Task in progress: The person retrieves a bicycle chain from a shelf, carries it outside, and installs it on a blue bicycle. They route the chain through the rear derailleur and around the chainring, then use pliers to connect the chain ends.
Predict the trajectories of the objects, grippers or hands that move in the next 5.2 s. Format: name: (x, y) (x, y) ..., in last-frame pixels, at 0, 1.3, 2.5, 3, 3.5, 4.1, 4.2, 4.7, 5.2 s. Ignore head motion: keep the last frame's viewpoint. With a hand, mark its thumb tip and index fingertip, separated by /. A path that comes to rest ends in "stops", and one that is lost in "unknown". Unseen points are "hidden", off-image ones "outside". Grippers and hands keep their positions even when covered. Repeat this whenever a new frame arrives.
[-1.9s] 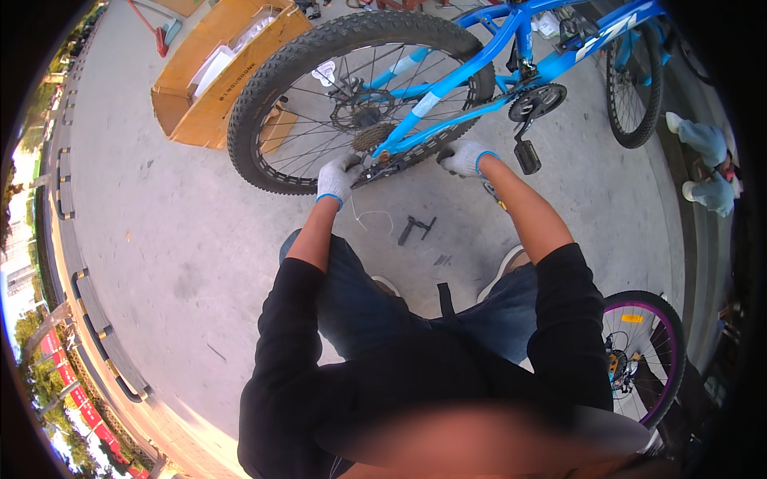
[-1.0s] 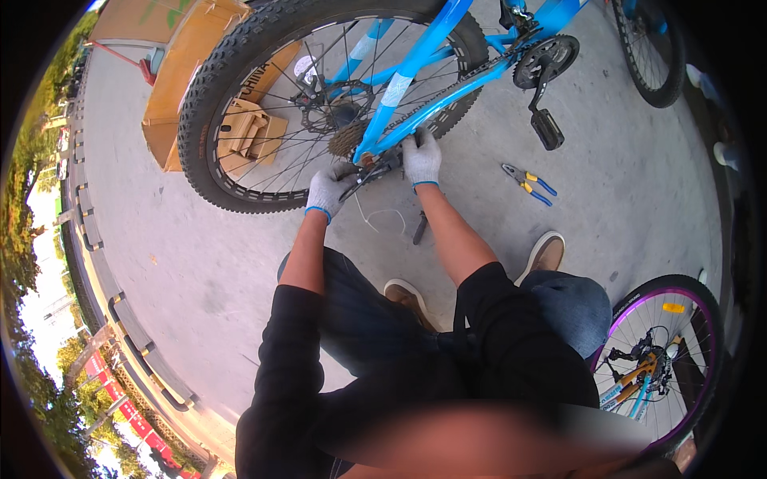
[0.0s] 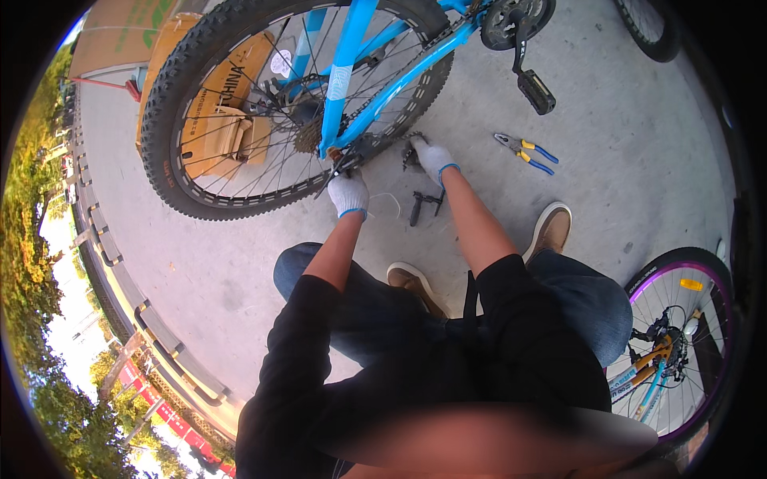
metal bicycle chain: (410, 153) (387, 136) (386, 118) (377, 116) (372, 118) (370, 121) (370, 118) (366, 114) (363, 112)
black rear derailleur: (346, 162) (351, 155) (354, 154) (335, 151) (334, 146) stops
left hand: (355, 166)/(351, 168) (360, 159)/(361, 159) (365, 157)/(357, 152) (358, 157)/(352, 150) (357, 154)/(349, 156) stops
right hand: (411, 138)/(409, 142) (388, 131)/(397, 134) (382, 127)/(387, 127) (367, 125)/(379, 119) (375, 116)/(378, 130) (366, 130)/(372, 130) (367, 127)/(370, 126) (368, 114)/(372, 120) (364, 122)/(374, 117)

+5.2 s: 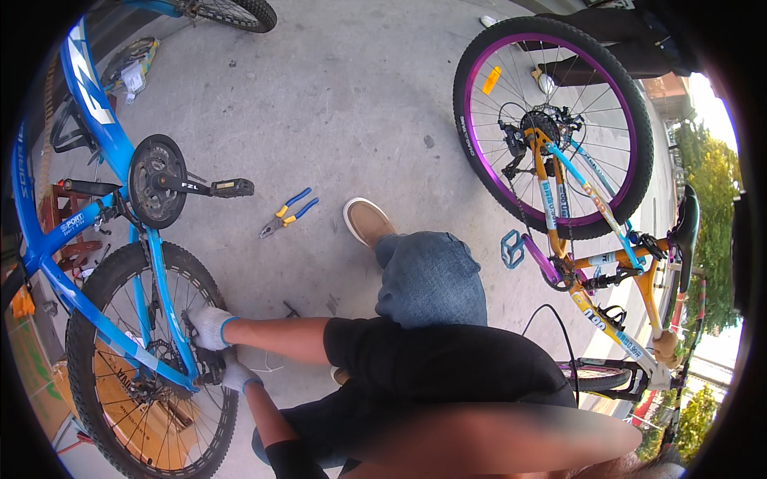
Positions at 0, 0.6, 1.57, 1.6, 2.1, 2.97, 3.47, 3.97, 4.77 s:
metal bicycle chain: (191, 331) (196, 334) (196, 324) (195, 324) (198, 326) (198, 328) (197, 330) (194, 332) (208, 332)
right hand: (198, 336)/(199, 325) (195, 339)/(197, 332) (189, 319)/(207, 323) (189, 318)/(207, 322) (195, 333)/(215, 330) (197, 335)/(215, 330) (196, 337)/(214, 331) (192, 339)/(210, 331) (209, 343)/(212, 342)

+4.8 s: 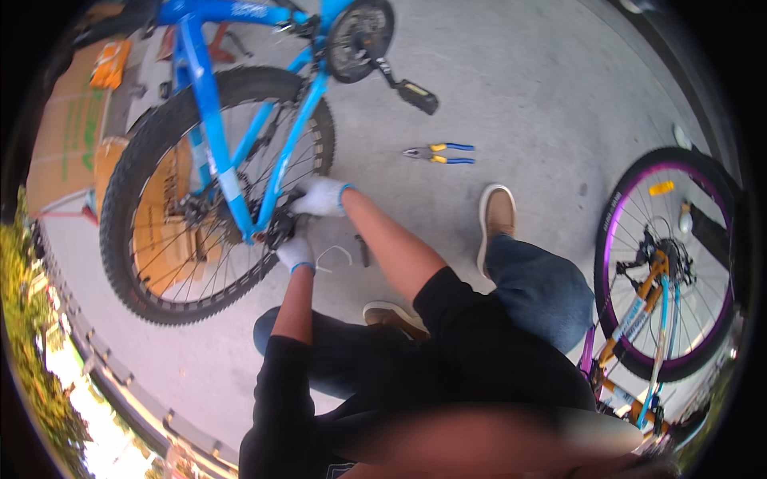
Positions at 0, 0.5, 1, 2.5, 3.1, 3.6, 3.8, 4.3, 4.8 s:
metal bicycle chain: (295, 198) (294, 188) (304, 188) (312, 180) (303, 199) (299, 202) (298, 202) (298, 189) (299, 191)
black rear derailleur: (280, 226) (289, 224) (291, 225) (312, 207) (307, 214) stops
left hand: (300, 220)/(289, 222) (303, 221)/(292, 218) (306, 221)/(290, 219) (328, 208)/(322, 208) (322, 206)/(313, 203) (320, 206)/(313, 203) (322, 209)/(316, 208) (317, 208)/(310, 206) (318, 208)/(310, 203)
right hand: (289, 209)/(290, 209) (280, 185)/(291, 187) (297, 157)/(296, 183) (299, 166)/(304, 173) (289, 191)/(297, 185) (291, 201)/(290, 191) (289, 201)/(287, 190) (291, 201)/(289, 183) (296, 200)/(293, 187)

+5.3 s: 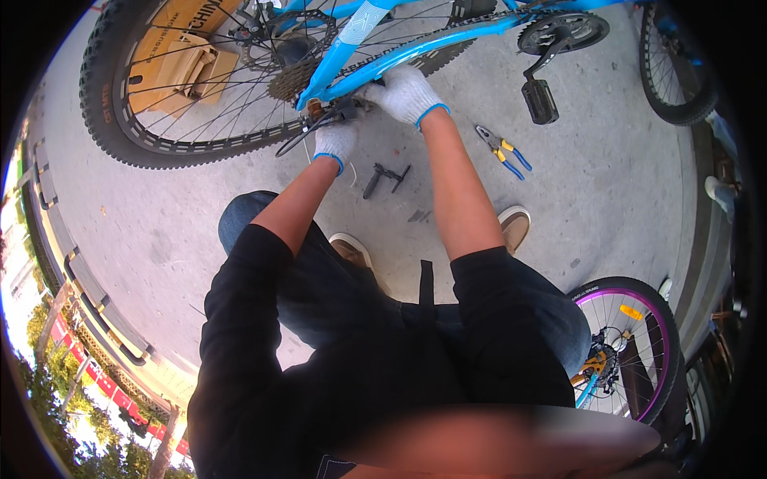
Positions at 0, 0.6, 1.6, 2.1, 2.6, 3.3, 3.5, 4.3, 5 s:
metal bicycle chain: (367, 89) (367, 86) (368, 85) (351, 84) (346, 74) (340, 74) (339, 75) (340, 80) (347, 90)
black rear derailleur: (340, 110) (337, 111) (332, 112) (299, 104) (301, 95) (291, 96) (291, 97) (299, 102) (306, 110)
left hand: (361, 115)/(352, 109) (359, 115)/(350, 108) (358, 114)/(350, 106) (333, 106)/(325, 108) (344, 104)/(323, 111) (329, 106)/(311, 106) (328, 106)/(311, 111) (324, 116)/(312, 116) (317, 119)/(311, 118)
right hand: (356, 92)/(363, 77) (352, 94)/(364, 76) (349, 93)/(366, 86) (336, 91)/(351, 91) (333, 88)/(338, 76) (330, 90)/(331, 77) (330, 91)/(333, 77) (332, 91)/(333, 78) (340, 95)/(340, 83)

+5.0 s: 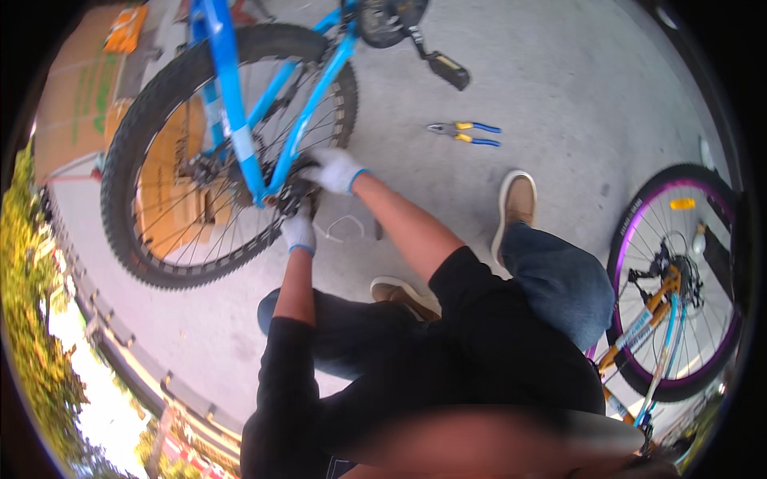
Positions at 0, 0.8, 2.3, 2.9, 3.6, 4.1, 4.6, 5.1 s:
metal bicycle chain: (304, 168) (308, 157) (307, 163) (308, 161) (304, 157) (296, 166) (321, 147) (328, 140)
black rear derailleur: (292, 195) (301, 187) (295, 191) (296, 192) (294, 191) (293, 198) (314, 182) (313, 183)
left hand: (304, 198)/(302, 199) (299, 201)/(300, 193) (288, 212)/(281, 200) (286, 215)/(282, 208) (287, 211)/(281, 202) (288, 214)/(281, 203) (290, 205)/(293, 199) (296, 202)/(294, 195)
right hand: (300, 175)/(298, 165) (313, 159)/(312, 152) (305, 171)/(303, 159) (305, 170)/(306, 158) (302, 168)/(296, 160) (295, 177)/(291, 169) (315, 139)/(314, 132) (326, 123)/(332, 112)

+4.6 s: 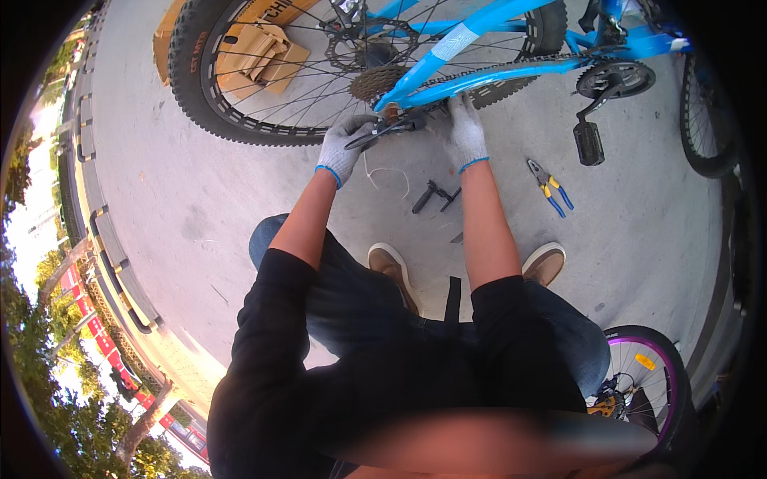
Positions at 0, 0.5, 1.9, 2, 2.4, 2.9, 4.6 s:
black rear derailleur: (407, 122) (411, 123) (411, 120) (412, 121) (412, 120) (413, 121) (385, 126)
left hand: (370, 124)/(375, 121) (380, 126)/(381, 119) (383, 129)/(381, 120) (382, 128)/(380, 121) (379, 124)/(378, 118) (381, 124)/(380, 121) (383, 145)/(385, 144)
right hand: (451, 91)/(447, 84) (470, 88)/(471, 82) (455, 91)/(453, 80) (453, 91)/(451, 80) (446, 94)/(443, 84) (433, 100)/(429, 92) (419, 102)/(413, 99)

